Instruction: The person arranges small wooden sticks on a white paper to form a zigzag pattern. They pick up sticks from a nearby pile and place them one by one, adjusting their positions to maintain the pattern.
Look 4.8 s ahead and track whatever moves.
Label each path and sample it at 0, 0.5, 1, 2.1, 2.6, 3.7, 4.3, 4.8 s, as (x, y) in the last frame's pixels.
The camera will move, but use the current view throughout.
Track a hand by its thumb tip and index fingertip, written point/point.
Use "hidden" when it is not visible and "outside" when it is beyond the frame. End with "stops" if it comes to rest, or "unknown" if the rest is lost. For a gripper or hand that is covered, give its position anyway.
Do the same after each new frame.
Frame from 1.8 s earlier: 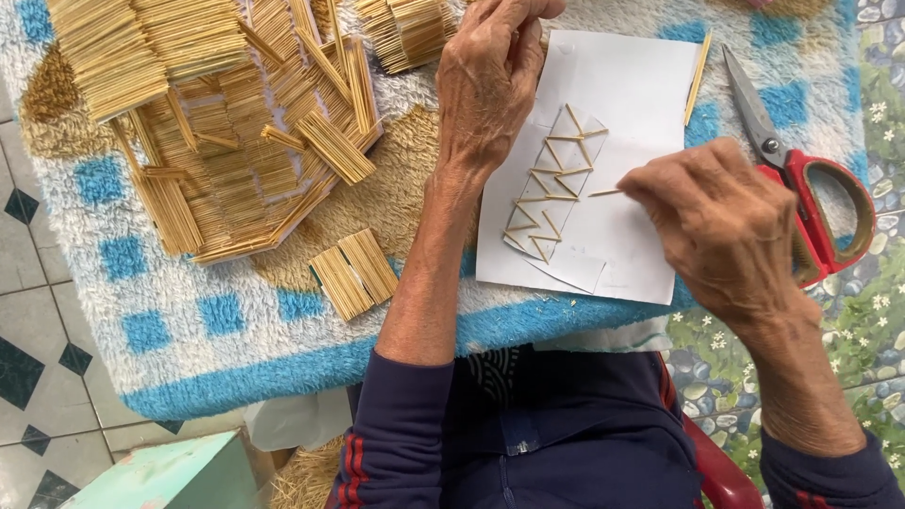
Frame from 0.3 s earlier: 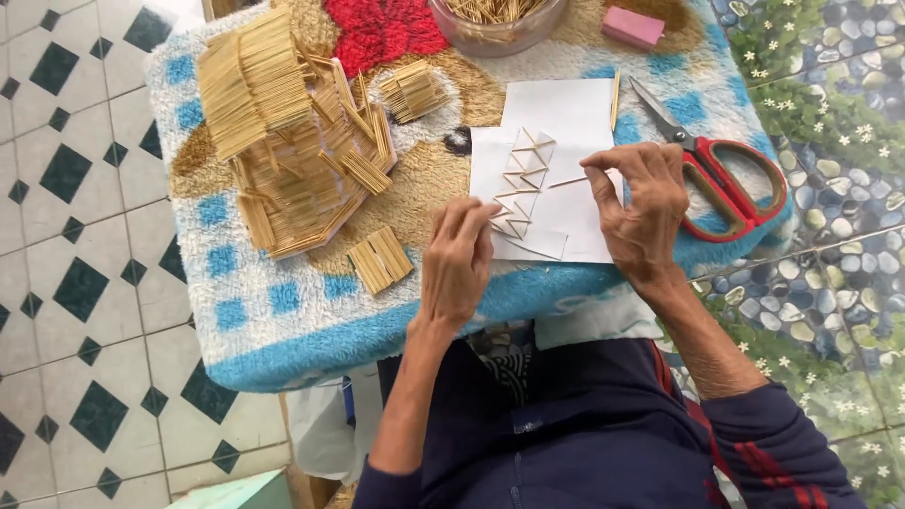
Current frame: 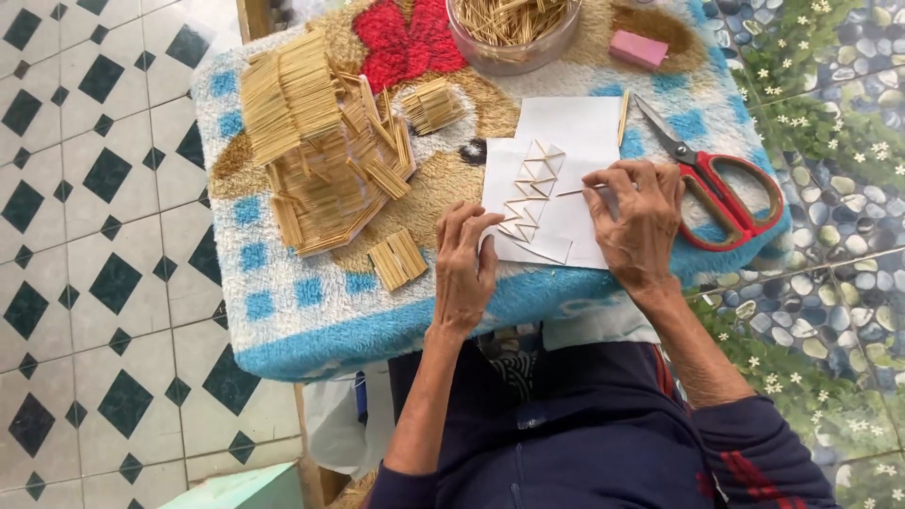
long thin wooden stick: (571, 194) (557, 216) (519, 203) hidden (534, 207) (522, 216) (524, 213) (525, 209)
right hand: (586, 186)/(589, 184) (566, 210)/(576, 210) (542, 219)/(538, 203) (526, 227)/(523, 206) (554, 217)/(555, 205) (543, 215)/(545, 210) stops

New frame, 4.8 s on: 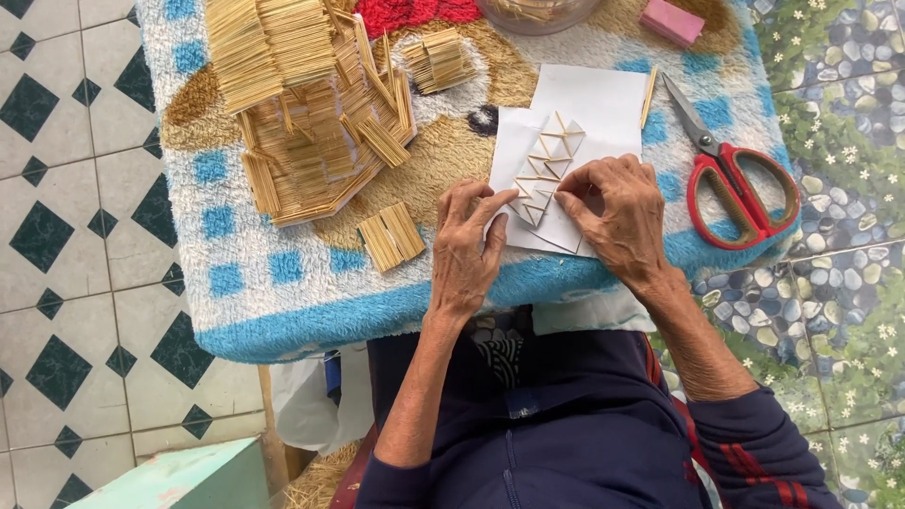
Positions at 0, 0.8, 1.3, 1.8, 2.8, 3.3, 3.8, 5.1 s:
paper strip with zigzag stick pattern: (546, 168) (546, 171) (535, 165) (530, 159) (546, 170) stops
long thin wooden stick: (549, 192) (614, 185) (614, 185) (614, 185) (602, 176) (564, 193) (579, 184) (582, 188)
left hand: (502, 215)/(514, 193) (491, 211)/(502, 190) (479, 209)/(493, 185) (477, 212)/(490, 185) (495, 216)/(507, 194) stops
right hand: (558, 192)/(565, 190) (608, 108)/(618, 101) (520, 195)/(520, 191) (504, 196)/(518, 185) (614, 173)/(617, 168) (575, 187)/(582, 185) (595, 181)/(598, 179) (525, 220)/(531, 199)

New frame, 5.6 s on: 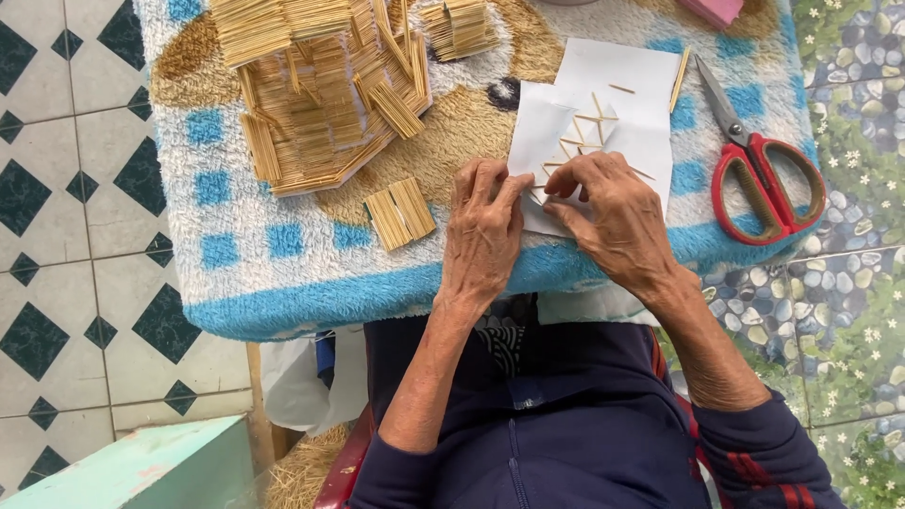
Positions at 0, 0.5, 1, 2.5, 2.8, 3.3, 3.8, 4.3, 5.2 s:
paper strip with zigzag stick pattern: (577, 146) (555, 153) stops
long thin wooden stick: (638, 171) (638, 171) (638, 171) (638, 171) (638, 171) (638, 171) hidden hidden (642, 148)
short wooden stick: hidden hidden hidden hidden (595, 189) (595, 192) (570, 178) (563, 182) (640, 96)
left hand: (511, 197)/(527, 181) (522, 194)/(530, 160) (535, 200)/(540, 171) (533, 201)/(537, 172) (533, 201)/(538, 169) (539, 198)/(544, 167) stops
right hand: (547, 208)/(551, 189) (558, 205)/(550, 192) (562, 204)/(557, 194) (567, 204)/(568, 202) (647, 148)/(653, 138) (603, 185)/(606, 179) (582, 175)/(587, 172) (577, 176)/(582, 173) (635, 160)/(642, 160)

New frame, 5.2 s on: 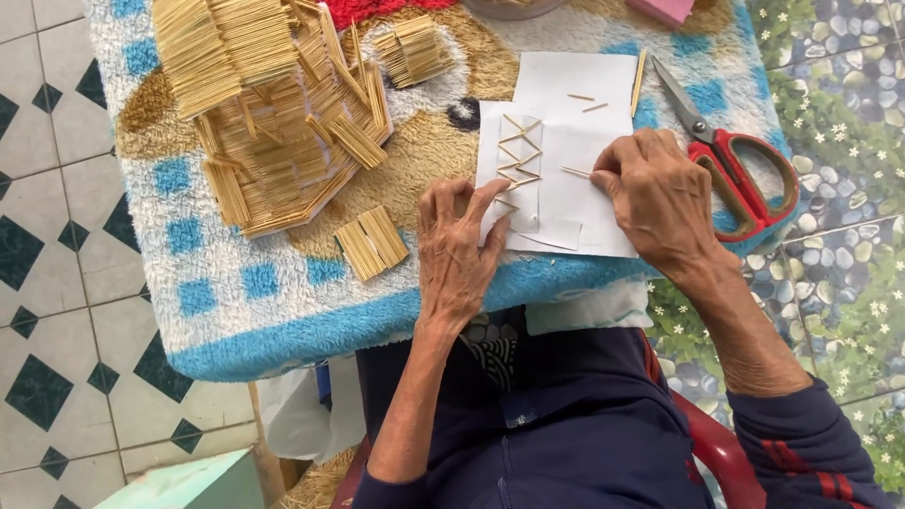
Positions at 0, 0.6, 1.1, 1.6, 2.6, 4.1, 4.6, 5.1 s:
long thin wooden stick: (580, 174) (532, 198) (531, 198) (529, 197) (529, 196) (535, 196) stops
left hand: (503, 220)/(505, 185) (494, 216)/(490, 181) (489, 216)/(488, 187) (488, 215)/(489, 188) (498, 216)/(503, 191) (508, 221)/(515, 193) (517, 224)/(525, 197) (515, 226)/(524, 196)
right hand: (597, 170)/(604, 170) (554, 203)/(552, 196) (553, 187)/(550, 182) (552, 201)/(550, 195) (550, 202)/(547, 196) (554, 205)/(550, 200) (553, 204)/(551, 198) (542, 196)/(548, 197)

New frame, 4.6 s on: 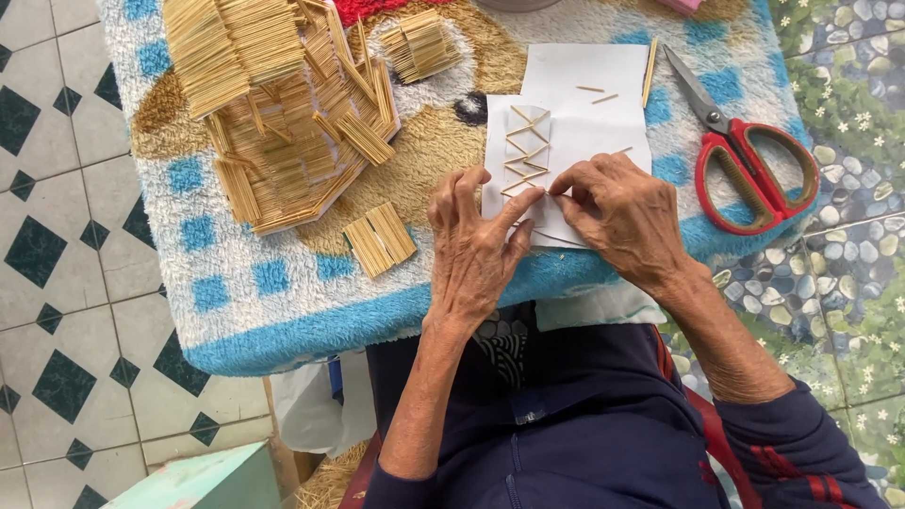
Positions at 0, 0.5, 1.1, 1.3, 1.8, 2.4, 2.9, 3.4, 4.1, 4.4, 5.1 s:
long thin wooden stick: (546, 194) (548, 191) (552, 189) (560, 204) (549, 237) (545, 243) (543, 245) (545, 244) (603, 172) (627, 143) (627, 143)
short wooden stick piece: hidden hidden hidden hidden hidden hidden hidden hidden (550, 250) (567, 246) (552, 220)
left hand: (526, 220)/(534, 191) (523, 221)/(533, 191) (509, 214)/(505, 180) (516, 214)/(509, 174) (544, 243)/(539, 235) (536, 246)/(531, 253) (531, 247)/(528, 253) (537, 250)/(533, 260) (543, 256)/(544, 250) (560, 252)/(562, 249) (544, 225)/(542, 228)
right hand: (562, 199)/(561, 193) (551, 191)/(557, 192) (571, 194)/(575, 194) (577, 204)/(578, 205) (561, 232)/(564, 234) (551, 244)/(549, 238) (546, 245)/(547, 241) (552, 242)/(555, 247) (634, 123)/(633, 120) (587, 240)/(573, 224) (559, 216)/(564, 214)

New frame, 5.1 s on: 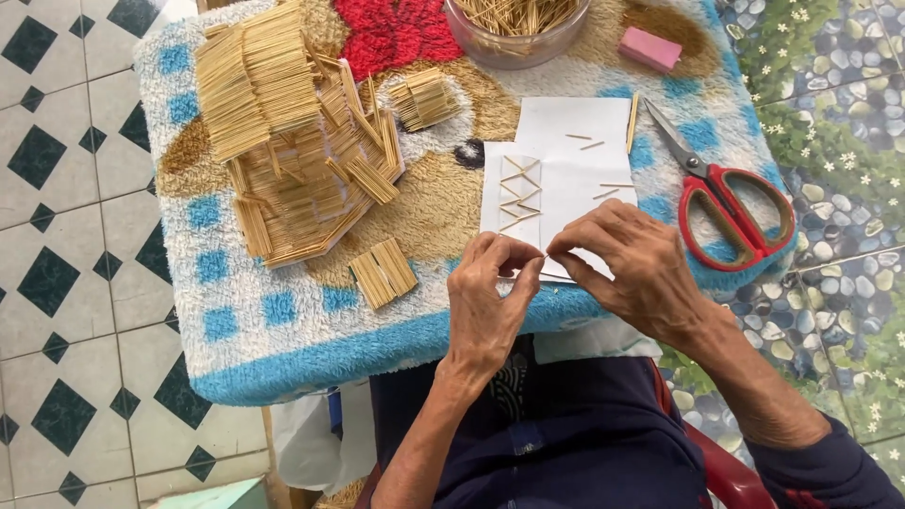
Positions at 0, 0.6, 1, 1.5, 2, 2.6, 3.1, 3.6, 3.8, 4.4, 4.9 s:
short wooden stick piece: (544, 256) (542, 101) (534, 108) (533, 104) (533, 104) (538, 106) (544, 212) (528, 235) (527, 233) (529, 230) (530, 222)
left hand: (537, 260)/(535, 263) (474, 217)/(478, 209) (480, 214)/(483, 207) (478, 212)/(485, 207) (480, 213)/(486, 207) (479, 215)/(485, 208) (470, 218)/(481, 209) (472, 248)/(489, 234) (475, 251)/(490, 237) (490, 251)/(503, 241) (497, 251)/(504, 232)
right hand: (551, 252)/(555, 250) (567, 99)/(564, 102) (557, 106)/(552, 104) (556, 99)/(551, 100) (555, 99)/(556, 104) (562, 95)/(562, 103) (556, 212)/(560, 209) (547, 235)/(547, 228) (545, 230)/(545, 225) (546, 228)/(553, 225) (544, 227)/(553, 226)

